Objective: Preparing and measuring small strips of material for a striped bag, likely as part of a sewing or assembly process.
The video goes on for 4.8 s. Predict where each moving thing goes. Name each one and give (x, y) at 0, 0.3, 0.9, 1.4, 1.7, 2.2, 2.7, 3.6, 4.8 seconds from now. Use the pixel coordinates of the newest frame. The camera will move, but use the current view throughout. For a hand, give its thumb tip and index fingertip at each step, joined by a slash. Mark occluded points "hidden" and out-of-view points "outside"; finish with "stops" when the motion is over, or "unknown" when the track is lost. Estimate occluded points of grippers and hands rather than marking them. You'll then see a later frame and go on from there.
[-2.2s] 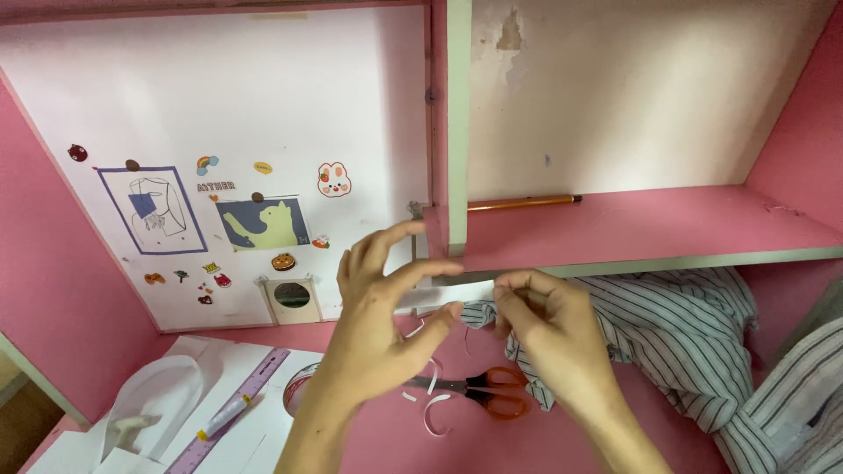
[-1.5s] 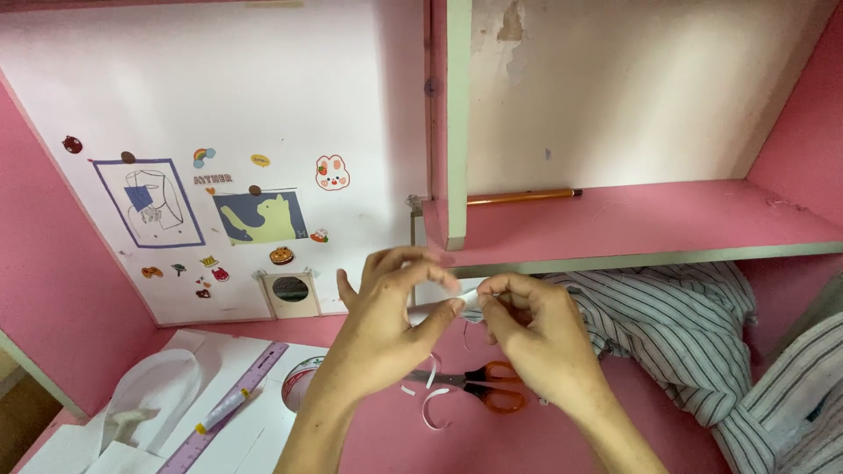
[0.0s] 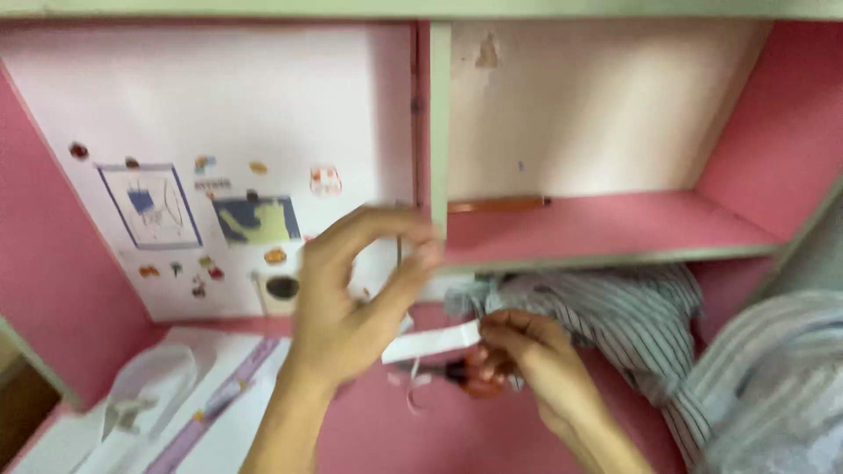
white adhesive strip: (432, 342) (446, 371) outside outside outside outside outside outside outside
left hand: (436, 245)/(437, 236) (435, 457)/(463, 379) outside outside outside outside outside outside outside
right hand: (484, 335)/(478, 339) (491, 371)/(484, 372) outside outside outside outside outside outside outside

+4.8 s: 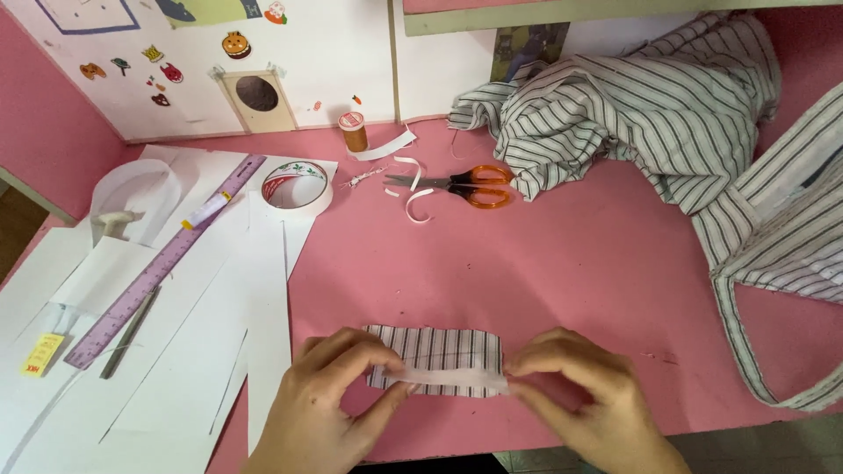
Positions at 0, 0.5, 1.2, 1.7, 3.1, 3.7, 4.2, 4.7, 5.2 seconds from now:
white adhesive strip: (449, 378) (447, 378) (453, 367) (445, 369) (445, 366) (431, 368) (426, 369) (433, 359) (427, 346)
left hand: (403, 384)/(399, 373) (426, 393)/(404, 404) (422, 362)/(408, 385) (420, 362)/(389, 380) (420, 366)/(390, 375) (418, 369)/(362, 356) (356, 350)/(303, 334) (433, 422)/(429, 332) (394, 378)/(406, 310)
right hand: (505, 389)/(511, 373) (523, 361)/(509, 351) (492, 365)/(490, 369) (486, 369)/(490, 378) (477, 365)/(494, 379) (424, 460)/(431, 346) outside/(433, 356) (440, 469)/(434, 345) (476, 419)/(459, 324)

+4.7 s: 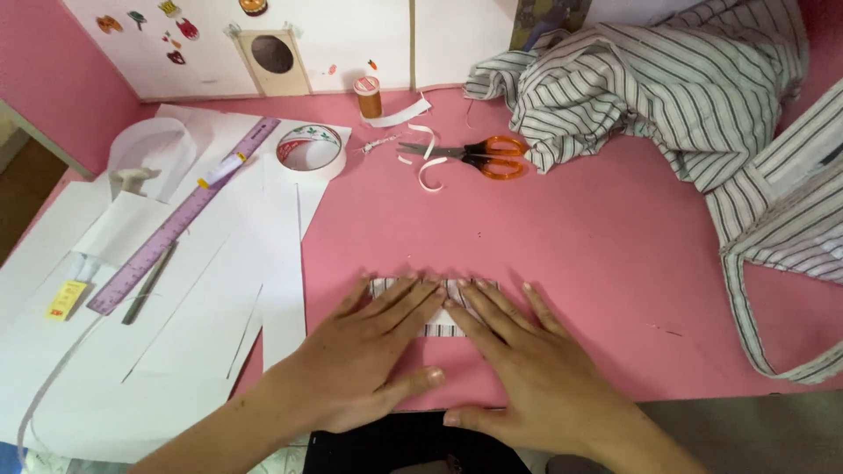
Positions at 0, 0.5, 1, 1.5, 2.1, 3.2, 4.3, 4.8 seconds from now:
white adhesive strip: (443, 317) (438, 305) (467, 288) (423, 217) (414, 185) (444, 174) stops
small striped fabric piece: (440, 308) (440, 308) (461, 284) (400, 208) (407, 153) (442, 138) stops
left hand: (442, 374)/(440, 291) (405, 332)/(418, 270) (464, 292)/(431, 292) (423, 221)/(433, 213) (368, 150)/(366, 144) (431, 192)/(455, 188) (425, 205)/(452, 191) (428, 207)/(449, 193)
right hand: (445, 421)/(445, 301) (483, 373)/(470, 284) (490, 301)/(490, 264) (445, 202)/(446, 209) (450, 210)/(442, 223) (454, 202)/(445, 207) stops

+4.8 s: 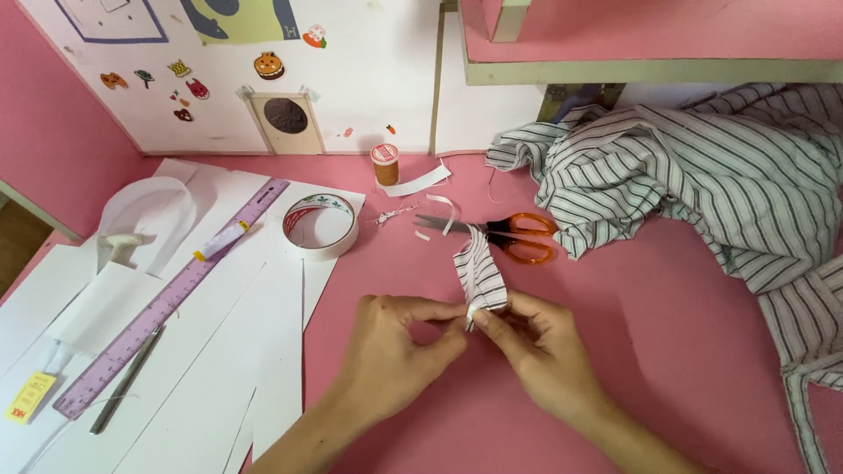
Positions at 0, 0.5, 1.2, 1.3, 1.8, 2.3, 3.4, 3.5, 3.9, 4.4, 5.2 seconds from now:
white adhesive strip: (472, 283) (472, 281) (475, 278) (474, 279) (468, 254) (476, 243) (479, 288) (478, 287) (479, 286) (446, 264) (467, 252)
small striped fabric piece: (481, 274) (480, 273) (480, 273) (480, 272) (468, 243) (474, 237) (490, 281) (489, 280) (490, 281) (446, 247) (467, 243)
thin white tape backing strip: hidden hidden hidden hidden (374, 230) (378, 257) (373, 272) stops
thin white tape backing strip: hidden hidden hidden hidden hidden hidden hidden hidden hidden (395, 244) (384, 279)
left hand: (455, 327)/(479, 312) (462, 325)/(477, 318) (456, 321)/(444, 351) (457, 318)/(479, 308) (313, 227)/(320, 218) (393, 274)/(390, 284) (458, 317)/(472, 305) (456, 319)/(469, 310) (453, 324)/(468, 316) (360, 251)/(377, 233) (392, 246)/(409, 246)
right hand: (476, 314)/(467, 315) (474, 319)/(464, 315) (472, 316)/(469, 316) (470, 319)/(470, 317) (511, 282)/(511, 269) (514, 275)/(520, 265) (479, 321)/(478, 314) (477, 322)/(476, 316) (477, 326)/(476, 320) (503, 287)/(502, 283) (514, 278)/(506, 257)

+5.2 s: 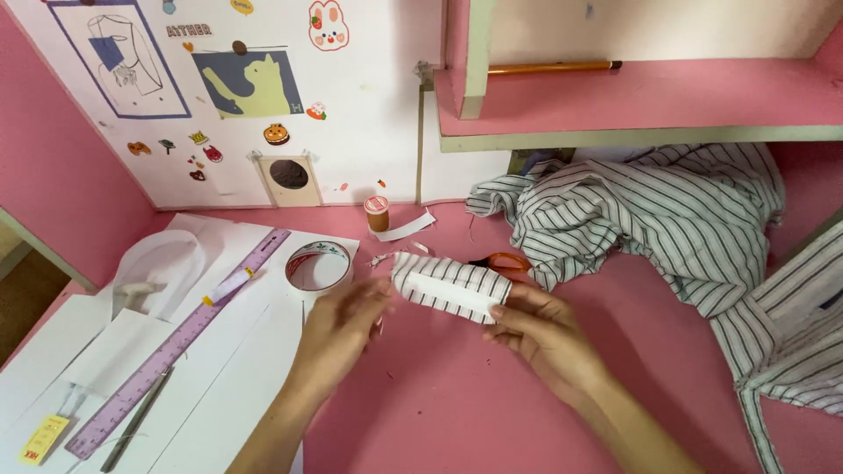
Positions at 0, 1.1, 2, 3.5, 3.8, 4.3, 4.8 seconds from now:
white adhesive strip: (452, 294) (454, 333) (418, 407) (446, 397) (448, 399) (449, 399) hidden
small striped fabric piece: (452, 286) (441, 332) (403, 403) (450, 401) stops
thin white tape backing strip: (379, 321) hidden (369, 303) stops
left hand: (386, 290)/(401, 290) (422, 327)/(428, 335) (442, 366)/(452, 339) (417, 396)/(417, 410) (394, 405)/(416, 407) (434, 409)/(429, 419) (401, 416)/(415, 426)
right hand: (494, 316)/(486, 298) (496, 334)/(481, 292) (461, 393)/(453, 283) (461, 390)/(454, 396) (474, 396)/(458, 399) (469, 391)/(476, 404) (479, 405)/(457, 410)

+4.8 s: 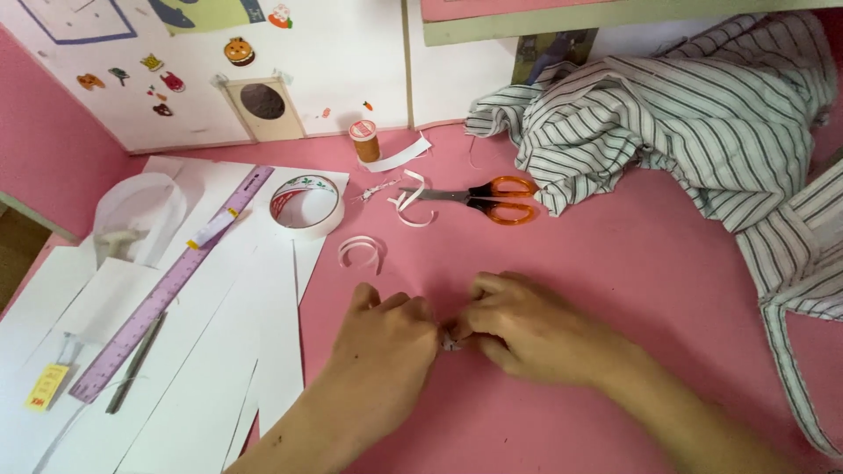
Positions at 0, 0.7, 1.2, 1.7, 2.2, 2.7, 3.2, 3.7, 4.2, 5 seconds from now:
small striped fabric piece: (448, 341) (446, 340) (443, 345) (435, 347) (421, 349) (422, 353) (397, 359) (406, 360) (403, 361) (368, 301)
left hand: (398, 352)/(413, 361) (380, 362)/(405, 370) (401, 371)/(415, 375) (397, 365)/(409, 377) (384, 359)/(410, 357) (381, 360)/(404, 355) (308, 372)/(341, 362) (384, 434)/(395, 351) (327, 383)/(323, 380) (408, 266)/(405, 275)
right hand: (478, 338)/(455, 344) (500, 383)/(495, 384) (461, 451)/(459, 338) (420, 453)/(429, 333) (415, 462)/(434, 333) (411, 464)/(434, 335) (413, 463)/(429, 335) (415, 461)/(425, 340) (464, 468)/(462, 351) (505, 225)/(476, 199)

